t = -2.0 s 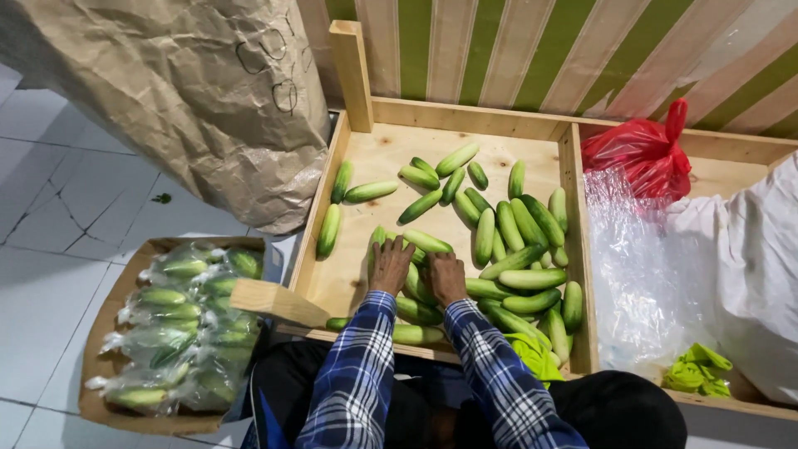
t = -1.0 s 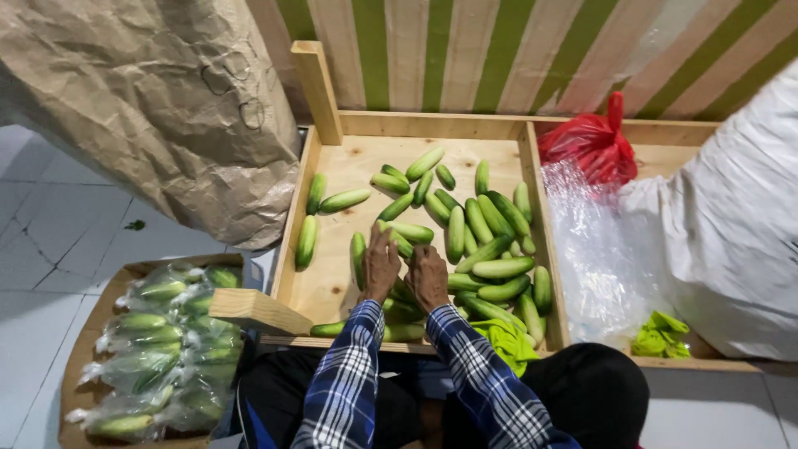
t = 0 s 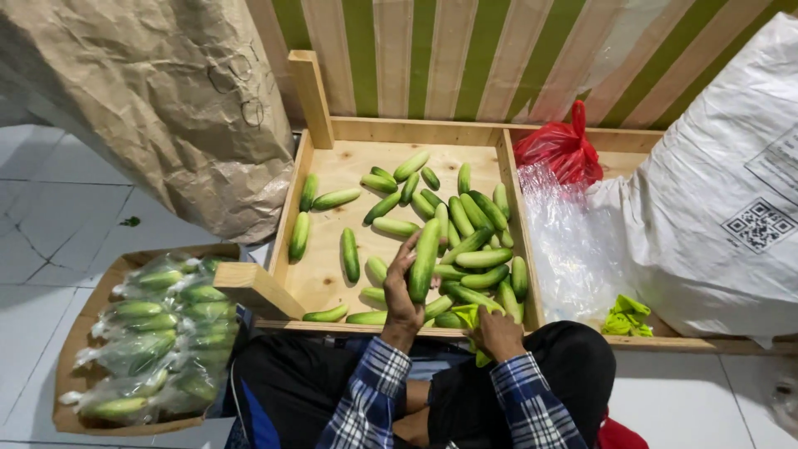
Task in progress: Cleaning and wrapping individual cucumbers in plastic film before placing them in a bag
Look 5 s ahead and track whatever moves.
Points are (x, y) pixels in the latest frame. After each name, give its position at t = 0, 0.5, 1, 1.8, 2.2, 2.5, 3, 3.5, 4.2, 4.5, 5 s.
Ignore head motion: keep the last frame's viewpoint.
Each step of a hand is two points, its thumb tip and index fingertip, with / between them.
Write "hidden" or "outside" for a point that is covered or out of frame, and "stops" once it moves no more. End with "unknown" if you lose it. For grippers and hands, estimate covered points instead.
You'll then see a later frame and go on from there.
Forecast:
long pale-green cucumber: (424, 261) (409, 271) (426, 272) (428, 279) (431, 301) (433, 285) (424, 279) (434, 296) (433, 305) (422, 292) (428, 302)
neon yellow-green cloth: (475, 324) (480, 291) (420, 300) (410, 309) (435, 258) (410, 317) (413, 303) (429, 248) (430, 255) (401, 336) (425, 258)
left hand: (414, 256)/(423, 229) (396, 261)/(409, 241) (405, 270)/(427, 246) (419, 276)/(423, 248) (410, 282)/(423, 260) (411, 280)/(425, 251) (405, 276)/(417, 250) (411, 280)/(428, 259) (419, 279)/(428, 254) (400, 278)/(419, 254) (406, 279)/(425, 260)
right hand: (475, 323)/(479, 307) (492, 287)/(505, 255) (422, 338)/(423, 306) (421, 347)/(406, 326) (449, 284)/(437, 258) (424, 355)/(407, 333) (425, 338)/(415, 315) (448, 261)/(435, 238) (451, 270)/(437, 247) (412, 375)/(404, 350) (447, 277)/(439, 250)

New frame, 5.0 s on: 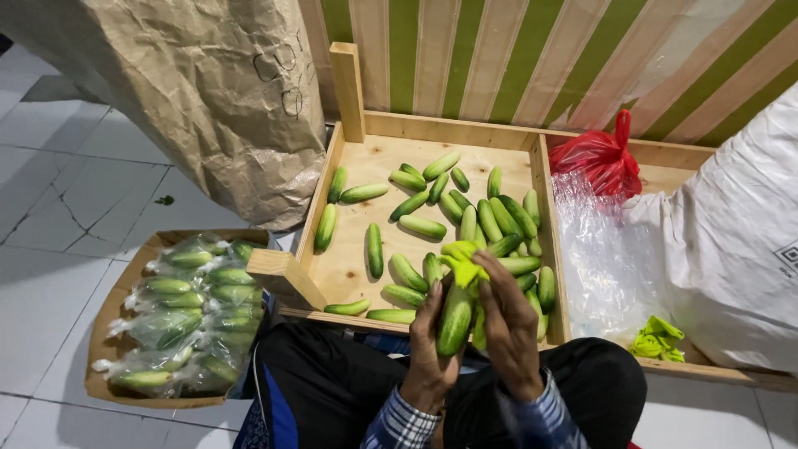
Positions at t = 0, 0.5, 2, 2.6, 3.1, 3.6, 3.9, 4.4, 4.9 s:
long pale-green cucumber: (458, 309) (451, 318) (452, 314) (452, 287) (459, 308) (460, 297) (457, 309) (451, 315) (450, 296)
neon yellow-green cloth: (463, 266) (447, 286) (443, 292) (436, 329) (456, 265) (434, 312) (459, 271) (441, 295) (431, 333)
left hand: (437, 284)/(457, 266) (423, 297)/(449, 282) (450, 297)/(459, 282) (448, 314)/(428, 270) (446, 282)/(456, 257) (450, 292)/(449, 273) (441, 285)/(453, 266) (435, 298)/(452, 282) (433, 277)/(470, 280)
right hand: (483, 286)/(476, 258) (466, 312)/(456, 285) (450, 317)/(445, 296) (446, 372)/(441, 346) (479, 269)/(468, 245) (453, 341)/(448, 311) (483, 282)/(477, 255) (465, 306)/(460, 279) (449, 371)/(446, 340)

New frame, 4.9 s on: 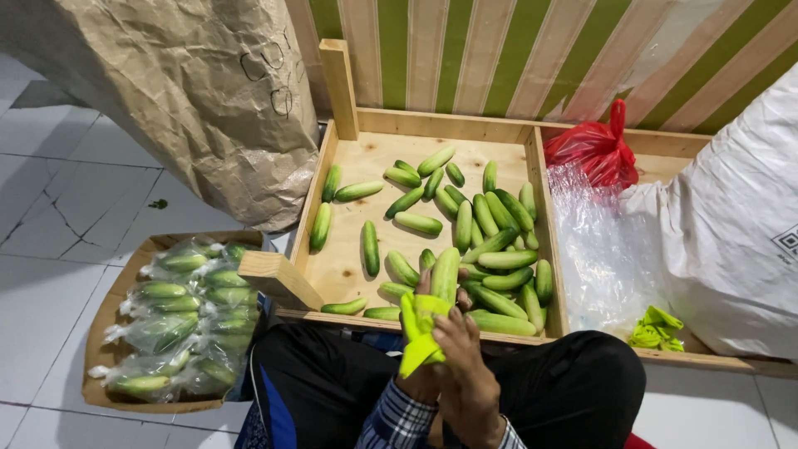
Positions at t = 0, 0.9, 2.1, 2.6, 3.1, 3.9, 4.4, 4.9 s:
long pale-green cucumber: (443, 291) (448, 309) (442, 316) (451, 307) (448, 292) (452, 294) (460, 294) (449, 309)
neon yellow-green cloth: (421, 329) (447, 254) (433, 291) (462, 264) (434, 330) (463, 300) (447, 306) (505, 263)
left hand: (425, 272)/(461, 274) (438, 282)/(453, 267) (441, 284)/(456, 265) (446, 281)/(447, 260) (455, 298)/(429, 270) (444, 282)/(449, 257) (440, 291)/(452, 273) (440, 287)/(456, 277)
right hand: (440, 366)/(436, 335) (464, 259)/(457, 236) (449, 296)/(443, 270) (484, 278)/(487, 258) (438, 369)/(449, 336) (475, 313)/(485, 285) (452, 319)/(450, 295) (507, 250)/(505, 249)

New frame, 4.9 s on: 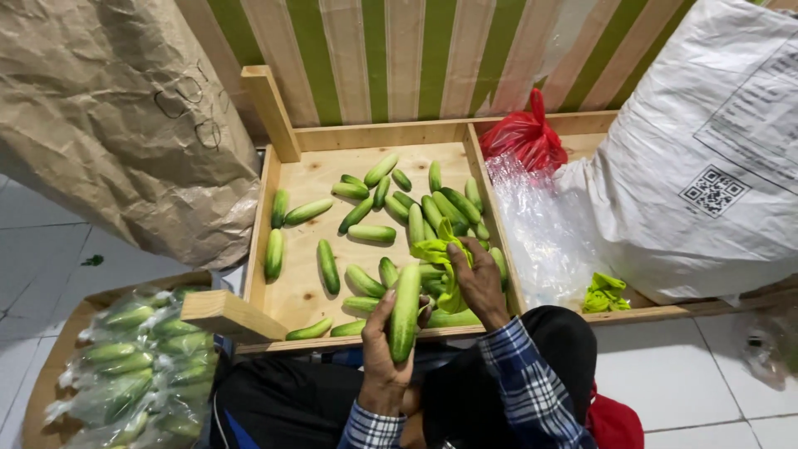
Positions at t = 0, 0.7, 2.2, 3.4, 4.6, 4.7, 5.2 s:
long pale-green cucumber: (404, 313) (401, 310) (395, 305) (411, 296) (376, 288) (381, 289) (381, 282)
neon yellow-green cloth: (444, 259) (465, 292) (460, 313) stops
small clear plastic bag: hidden hidden (532, 234) (471, 232) (354, 251) (346, 245) (343, 230)
left hand: (392, 293)/(407, 280) (390, 294)/(398, 276) (381, 289)/(391, 273) (400, 282)/(423, 274) (365, 279)/(360, 256) (369, 282)/(364, 259) (363, 279)/(370, 256)
right hand: (452, 246)/(451, 245) (458, 307)/(465, 300) (528, 254)/(520, 247) (477, 226)/(475, 230) (403, 271)/(403, 265) (374, 287)/(384, 281) (382, 282)/(394, 296)

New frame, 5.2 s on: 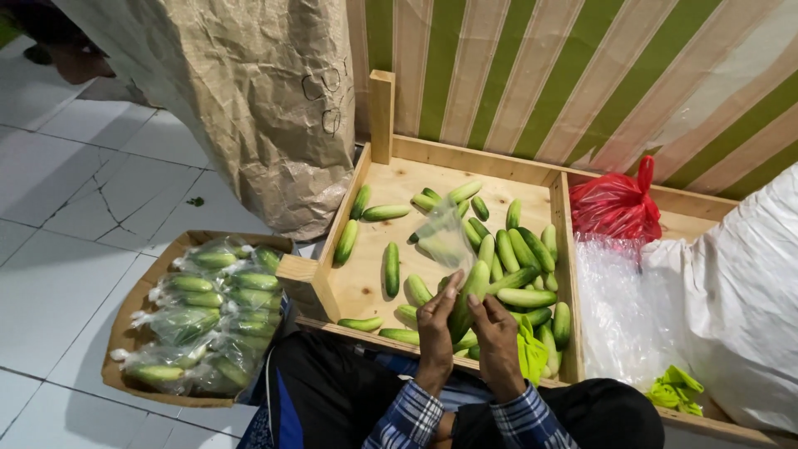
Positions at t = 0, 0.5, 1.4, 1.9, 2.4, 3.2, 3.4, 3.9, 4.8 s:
long pale-green cucumber: (469, 299) (536, 280) (513, 261) (499, 273) (512, 266) (495, 286) (492, 283) (493, 284) (485, 298)
small clear plastic bag: (446, 239) (458, 257) (453, 257) (475, 263) (474, 285) (474, 298) (474, 299) (478, 300) (482, 292)
left hand: (455, 290)/(463, 271) (439, 278)/(433, 263) (457, 270)/(444, 263) (460, 274)/(466, 273) (462, 277)/(468, 270) (465, 268)/(469, 264) (468, 268)/(473, 266) (479, 267)/(483, 267) (474, 253)/(479, 255)
right hand: (470, 300)/(478, 317) (510, 277)/(518, 273) (479, 278)/(495, 271) (466, 291)/(479, 281) (487, 279)/(501, 271) (497, 304)/(494, 278) (495, 302)/(491, 274) stops

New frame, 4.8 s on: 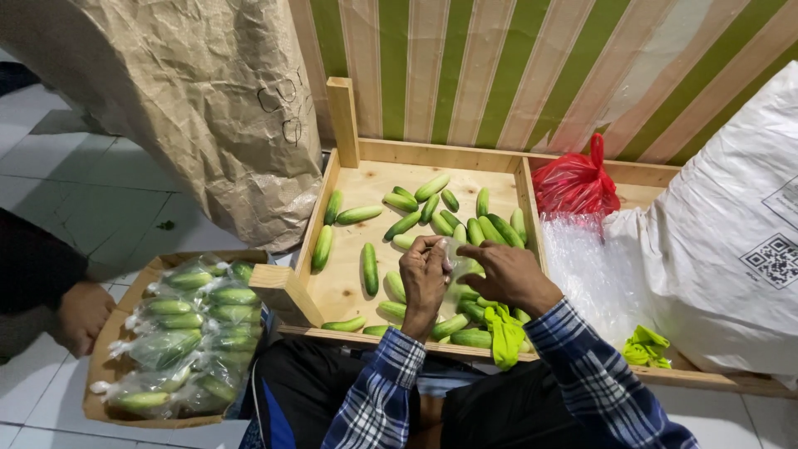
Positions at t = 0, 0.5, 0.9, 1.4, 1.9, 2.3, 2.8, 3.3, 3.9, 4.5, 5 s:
long pale-green cucumber: (459, 282) (449, 296) (448, 282) (447, 289) (437, 284) (439, 283) (441, 282) (439, 290) (448, 289) (452, 287) (447, 275)
left hand: (444, 240)/(449, 241) (431, 249)/(436, 252) (430, 240)/(431, 246) (440, 247)/(435, 247) (430, 245)/(431, 248) (441, 248)/(437, 247) (440, 248)/(439, 250) (444, 249)/(435, 252) (447, 259)/(442, 261) (452, 249)/(453, 249) (454, 243)/(455, 245)
right hand: (465, 280)/(460, 258) (460, 266)/(461, 274) (469, 254)/(465, 252) (479, 256)/(476, 225) (468, 247)/(463, 239) (468, 246)/(464, 239) (465, 257)/(468, 239) (457, 254)/(461, 247) (460, 251)/(462, 247) (460, 251)/(459, 247) (458, 256)/(457, 240)

